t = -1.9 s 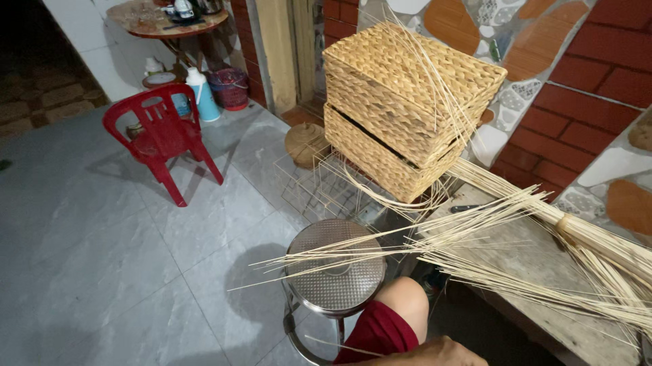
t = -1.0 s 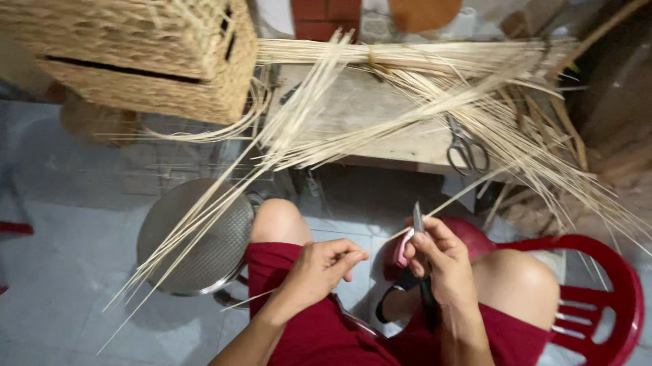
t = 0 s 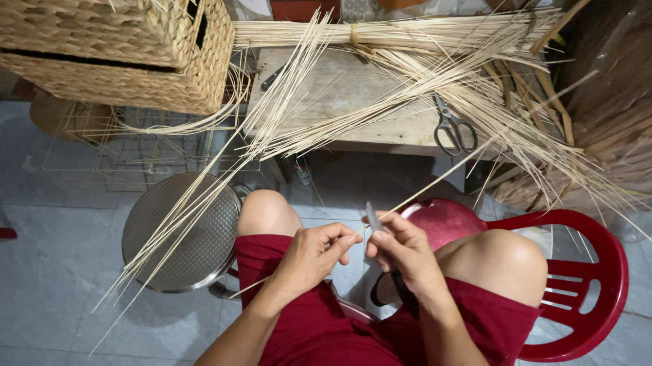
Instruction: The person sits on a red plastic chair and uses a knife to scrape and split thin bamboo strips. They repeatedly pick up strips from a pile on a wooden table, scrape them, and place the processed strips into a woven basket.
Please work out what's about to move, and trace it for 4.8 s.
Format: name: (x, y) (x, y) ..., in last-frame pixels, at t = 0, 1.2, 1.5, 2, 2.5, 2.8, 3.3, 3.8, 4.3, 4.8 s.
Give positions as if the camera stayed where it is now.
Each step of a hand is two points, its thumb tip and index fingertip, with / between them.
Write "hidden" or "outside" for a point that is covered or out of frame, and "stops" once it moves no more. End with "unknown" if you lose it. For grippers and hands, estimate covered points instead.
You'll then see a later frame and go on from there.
black-handled knife: (388, 256) (388, 262) (407, 251) (397, 252) (381, 265) (385, 263) (384, 264) (389, 261) (390, 261) (375, 262)
thin bamboo strip: (416, 195) (433, 188) (417, 200) (420, 193) (404, 199) (415, 192) (412, 197) (405, 199) (403, 195) (416, 147)
left hand: (351, 240)/(356, 242) (347, 242)/(351, 246) (346, 243)/(351, 245) (344, 242)/(348, 242) (347, 239)/(351, 237) (342, 241)/(347, 238) (343, 241)/(348, 241) (341, 238)/(347, 241) (327, 254)/(337, 271) (344, 247)/(343, 239)
right hand: (380, 233)/(372, 219) (374, 238)/(367, 223) (395, 224)/(387, 211) (386, 228)/(379, 215) (369, 240)/(359, 225) (372, 239)/(364, 220) (370, 240)/(362, 220) (373, 237)/(365, 217) (376, 236)/(368, 215) (359, 238)/(351, 223)

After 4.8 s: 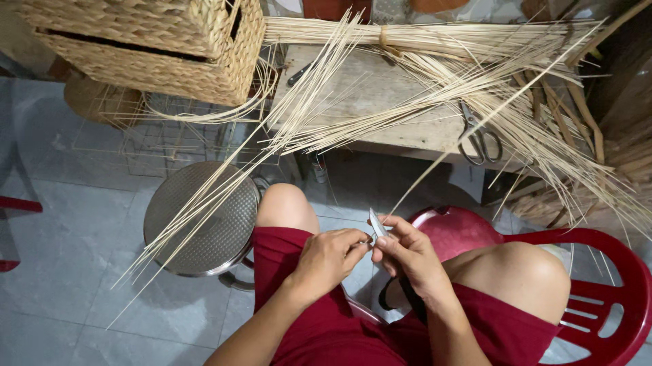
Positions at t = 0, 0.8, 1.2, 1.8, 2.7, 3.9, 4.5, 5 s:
black-handled knife: (396, 264) (425, 251) (415, 256) (427, 254) (497, 244) (455, 171) (481, 184) (483, 184)
thin bamboo strip: (448, 153) (458, 177) (422, 201) (425, 209) (344, 192) outside hidden hidden
left hand: (367, 247)/(366, 238) (340, 264)/(345, 266) (363, 250)/(371, 250) (331, 263)/(338, 267) (264, 250)/(274, 251) outside (366, 98)/(377, 86) (362, 128)/(360, 126)
right hand: (382, 239)/(374, 224) (418, 220)/(411, 208) (408, 225)/(402, 213) (420, 221)/(416, 208) (525, 204)/(533, 188) (458, 140)/(454, 128) (508, 146)/(497, 136) (502, 151)/(489, 141)

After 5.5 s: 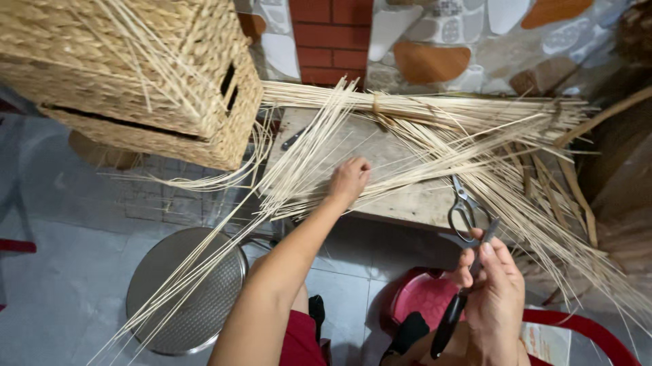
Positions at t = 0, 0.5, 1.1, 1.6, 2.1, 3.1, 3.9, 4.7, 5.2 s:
black-handled knife: (466, 285) (459, 280) (455, 283) (435, 278) (457, 275) (423, 287) (393, 291) (416, 324) (418, 324)
thin bamboo strip: (418, 158) (449, 136) (477, 179) (455, 225) (393, 266) (407, 268) (341, 267) (410, 271) (411, 270)
left hand: (369, 171)/(366, 167) (407, 154)/(405, 149) (429, 198)/(433, 192) (378, 254)/(384, 252) (313, 283)/(323, 275) (387, 267)/(398, 257) (363, 203)/(377, 195) (401, 266)/(409, 249) (401, 272)/(412, 256)
right hand: (488, 247)/(475, 232) (481, 243)/(470, 229) (459, 248)/(455, 226) (433, 245)/(428, 223) (463, 243)/(469, 215) (414, 249)/(408, 250) (371, 268)/(372, 255) (425, 292)/(421, 247) (426, 292)/(422, 253)

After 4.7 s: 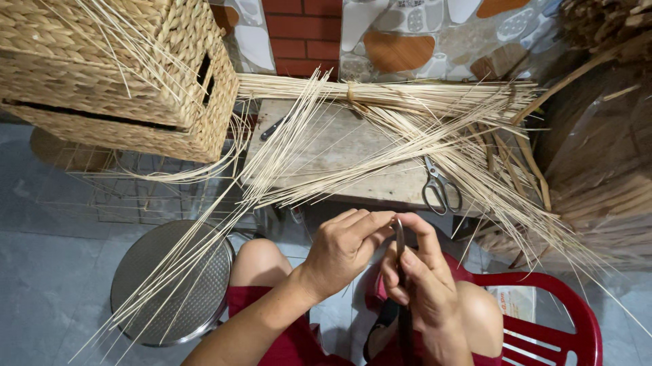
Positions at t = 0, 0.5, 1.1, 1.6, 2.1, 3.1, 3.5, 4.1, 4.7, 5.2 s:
black-handled knife: (402, 285) (404, 286) (405, 288) (410, 292) (401, 291) (388, 287) (384, 290) (378, 303) (398, 268) (378, 260)
thin bamboo strip: (394, 226) (395, 224) (397, 226) (400, 228) (387, 234) (366, 225) (375, 190) (307, 114) (326, 161) (359, 170)
thin split bamboo sliver: hidden hidden hidden hidden hidden hidden hidden (321, 109) (321, 156) (346, 181)
left hand: (385, 232)/(392, 215) (386, 238)/(395, 220) (385, 237)/(395, 223) (385, 243)/(395, 230) (391, 240)/(394, 219) (372, 228)/(383, 211) (383, 194)/(383, 191) (316, 75)/(327, 66) (325, 153)/(332, 145) (360, 158)/(365, 149)
right hand: (409, 254)/(403, 216) (409, 255)/(404, 223) (410, 255)/(404, 225) (414, 259)/(407, 227) (401, 257)/(391, 228) (376, 240)/(369, 231) (368, 243)/(364, 234) (359, 252)/(358, 246) (384, 237)/(373, 224) (360, 224)/(357, 225)

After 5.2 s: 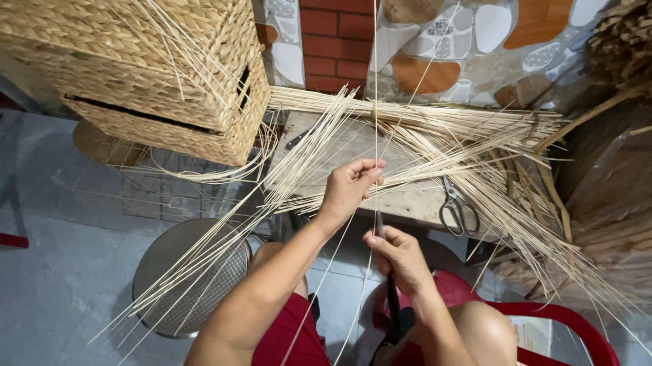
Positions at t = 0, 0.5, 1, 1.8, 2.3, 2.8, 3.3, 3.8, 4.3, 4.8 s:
black-handled knife: (388, 272) (383, 270) (392, 274) (403, 269) (436, 267) (471, 265) (416, 272) (434, 269) stops
thin bamboo strip: (376, 183) (380, 216) (353, 197) (386, 231) (419, 230) (401, 236) (415, 225) (445, 220) (468, 210) (460, 211)
thin split bamboo sliver: (363, 193) (341, 224) (342, 216) (356, 238) (334, 247) (315, 251) (351, 251) (349, 246) stops
left hand: (377, 172)/(383, 164) (356, 190)/(362, 192) (357, 184)/(363, 186) (368, 246)/(372, 245) (330, 271)/(338, 269) (308, 274)/(317, 274) (359, 259)/(365, 258) stops
right hand: (373, 236)/(370, 237) (370, 232)/(373, 239) (382, 232)/(372, 227) (393, 238)/(390, 220) (434, 233)/(432, 219) (484, 226)/(483, 213) (403, 245)/(397, 228) (424, 236)/(420, 222) (418, 239)/(415, 225) (424, 236)/(421, 221)

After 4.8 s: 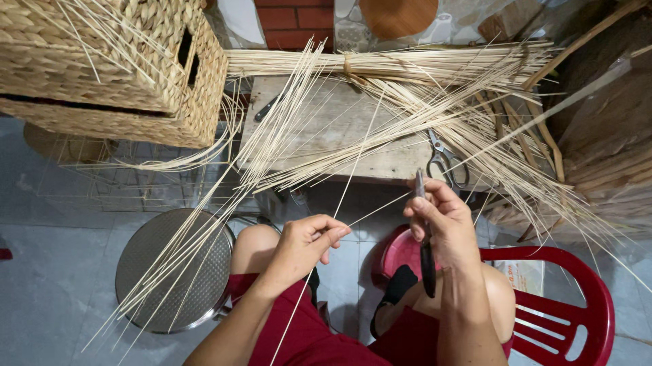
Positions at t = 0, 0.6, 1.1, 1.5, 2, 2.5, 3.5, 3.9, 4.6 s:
black-handled knife: (425, 234) (390, 252) (387, 254) (386, 251) (385, 250) (379, 252) (391, 242) (402, 242) (414, 239)
thin bamboo strip: (448, 172) (446, 155) (448, 149) (469, 173) (458, 146) (458, 143) (391, 182) (440, 154) (418, 186)
thin split bamboo sliver: (332, 220) (341, 218) (341, 218) (337, 216) (340, 215) (332, 217) (327, 210) (324, 224) (321, 234)
left hand: (343, 231)/(348, 230) (351, 223)/(357, 223) (351, 225)/(356, 226) (348, 224)/(352, 223) (349, 222)/(354, 222) (343, 222)/(346, 221) (345, 212)/(346, 203) (345, 227)/(348, 228) (342, 235)/(344, 238)
right hand: (411, 202)/(407, 187) (374, 224)/(369, 206) (373, 226)/(366, 209) (371, 224)/(365, 207) (371, 221)/(366, 206) (359, 229)/(353, 211) (375, 211)/(372, 197) (389, 207)/(385, 194) (403, 204)/(399, 191)

